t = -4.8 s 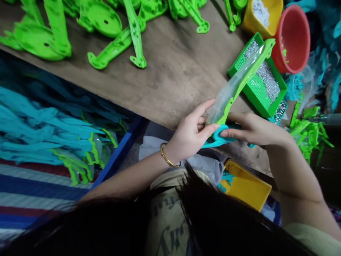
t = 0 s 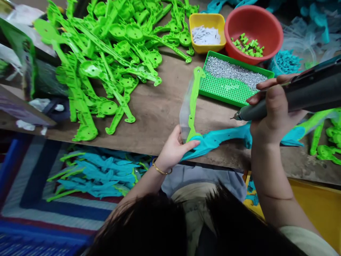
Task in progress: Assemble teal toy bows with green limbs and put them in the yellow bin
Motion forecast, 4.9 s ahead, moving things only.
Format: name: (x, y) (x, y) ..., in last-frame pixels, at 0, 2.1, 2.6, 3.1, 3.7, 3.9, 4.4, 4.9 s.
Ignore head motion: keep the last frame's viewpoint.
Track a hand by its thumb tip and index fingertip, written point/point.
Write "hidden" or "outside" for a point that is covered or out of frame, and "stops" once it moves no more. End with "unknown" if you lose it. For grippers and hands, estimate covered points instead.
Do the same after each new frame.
teal toy bow with green limbs: (237, 134) (218, 137) (227, 136) (247, 136) outside outside outside outside
gray electric screwdriver: (296, 94) hidden (255, 120) hidden hidden hidden hidden hidden
left hand: (201, 142)/(192, 130) (197, 165)/(198, 158) (198, 165)/(198, 155) (194, 165)/(201, 142) (228, 179)/(255, 166) (240, 193)/(268, 182) unknown

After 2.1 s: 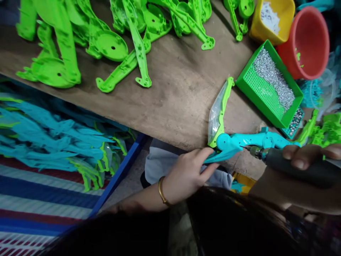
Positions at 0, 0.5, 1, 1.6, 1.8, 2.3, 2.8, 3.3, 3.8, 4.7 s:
teal toy bow with green limbs: (250, 141) (256, 142) (275, 148) outside outside outside outside outside outside outside
left hand: (216, 164)/(215, 155) (213, 164)/(212, 152) (206, 162)/(226, 139) (306, 201)/outside (335, 224)/outside unknown

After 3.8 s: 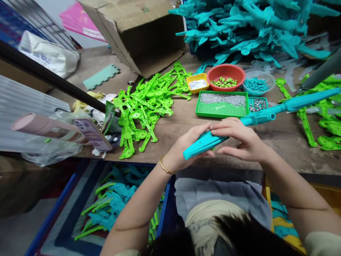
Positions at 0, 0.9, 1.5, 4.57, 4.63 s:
teal toy bow with green limbs: (258, 118) (246, 125) (248, 116) (236, 140) (237, 141)
gray electric screwdriver: (324, 71) (324, 71) (324, 71) (192, 132) (190, 132)
left hand: (214, 158)/(213, 123) (198, 145)/(197, 141) (199, 139)/(195, 135) (207, 155)/(202, 148) (206, 155)/(202, 149)
right hand: (216, 155)/(211, 135) (214, 158)/(206, 136) (212, 148)/(203, 124) (190, 138)/(190, 122) (192, 136)/(192, 121)

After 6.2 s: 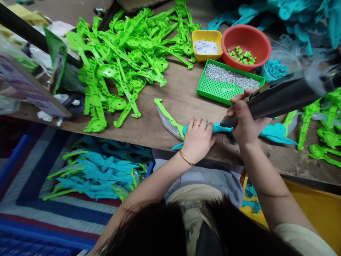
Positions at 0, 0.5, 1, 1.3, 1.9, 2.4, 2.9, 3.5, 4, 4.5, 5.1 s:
teal toy bow with green limbs: (226, 129) (255, 128) (230, 129) (233, 128) (233, 128) (231, 125) (236, 125) (239, 124) (214, 111) (238, 126) (234, 130)
gray electric screwdriver: (277, 98) (260, 102) (305, 91) (301, 80) hidden hidden (304, 101) stops
small green plastic peg: hidden hidden hidden hidden hidden hidden hidden hidden hidden (168, 148) (94, 147)
left hand: (214, 135)/(211, 126) (214, 133)/(214, 127) (219, 133)/(218, 122) (191, 128)/(186, 119) (175, 147)/(175, 146) (176, 147)/(176, 147) (190, 136)/(186, 134) (189, 137)/(188, 136) (187, 140)/(186, 139) (171, 149)/(169, 147) (103, 146)/(99, 144)
right hand: (238, 101)/(246, 92) (221, 107)/(226, 101) (274, 90)/(276, 85) (272, 104)/(295, 81) (180, 149)/(176, 133) (182, 139)/(177, 128) (184, 138)/(178, 126) (187, 136)/(179, 125) (189, 132)/(181, 123) (187, 138)/(180, 127) (187, 147)/(180, 135)

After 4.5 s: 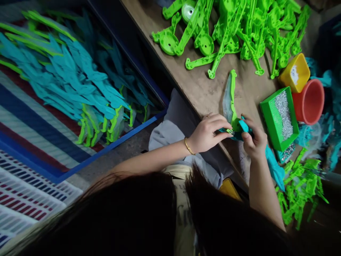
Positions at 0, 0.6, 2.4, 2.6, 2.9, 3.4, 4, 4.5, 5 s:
teal toy bow with green limbs: (266, 151) (255, 150) (250, 148) (250, 148) (255, 149) (256, 149) (268, 154) stops
small green plastic peg: (230, 131) (191, 76) hidden hidden hidden hidden hidden hidden hidden
small green plastic peg: hidden hidden hidden (270, 91) (224, 115) (229, 120) (237, 134) (240, 130) (240, 131)
left hand: (233, 135)/(232, 131) (201, 83)/(194, 76) (173, 62)/(167, 53) (228, 104)/(225, 93) (230, 118)/(226, 113) (233, 119)/(224, 114) (240, 135)/(238, 132) (240, 132)/(240, 129) (239, 133)/(240, 129)
right hand: (240, 134)/(240, 120) (221, 137)/(227, 124) (326, 82)/(312, 86) (288, 93)/(277, 86) (233, 140)/(243, 116) (234, 138)/(240, 120) (243, 136)/(248, 119) (245, 136)/(248, 119) (246, 135)/(248, 119)

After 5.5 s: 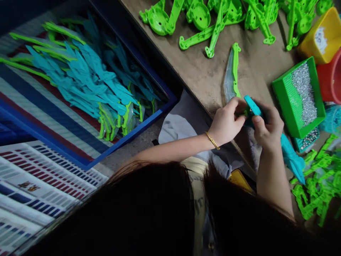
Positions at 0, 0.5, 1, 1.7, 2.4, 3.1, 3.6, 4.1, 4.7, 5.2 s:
teal toy bow with green limbs: (282, 141) (281, 140) (281, 139) (278, 138) (269, 136) (274, 137) (281, 145) (253, 124) (263, 125) (266, 121)
left hand: (245, 116)/(247, 108) (242, 117)/(246, 109) (243, 117)/(246, 109) (246, 115)/(247, 107) (221, 107)/(223, 101) (221, 113)/(221, 112) (230, 117)/(229, 107) (229, 117)/(228, 113) (235, 116)/(229, 120) (235, 112)/(230, 116)
right hand: (252, 118)/(255, 100) (248, 119)/(254, 101) (249, 119)/(254, 101) (248, 118)/(253, 100) (240, 121)/(248, 101) (238, 127)/(249, 105) (245, 130)/(252, 109) (242, 135)/(253, 113) (247, 135)/(257, 114) (249, 130)/(256, 111)

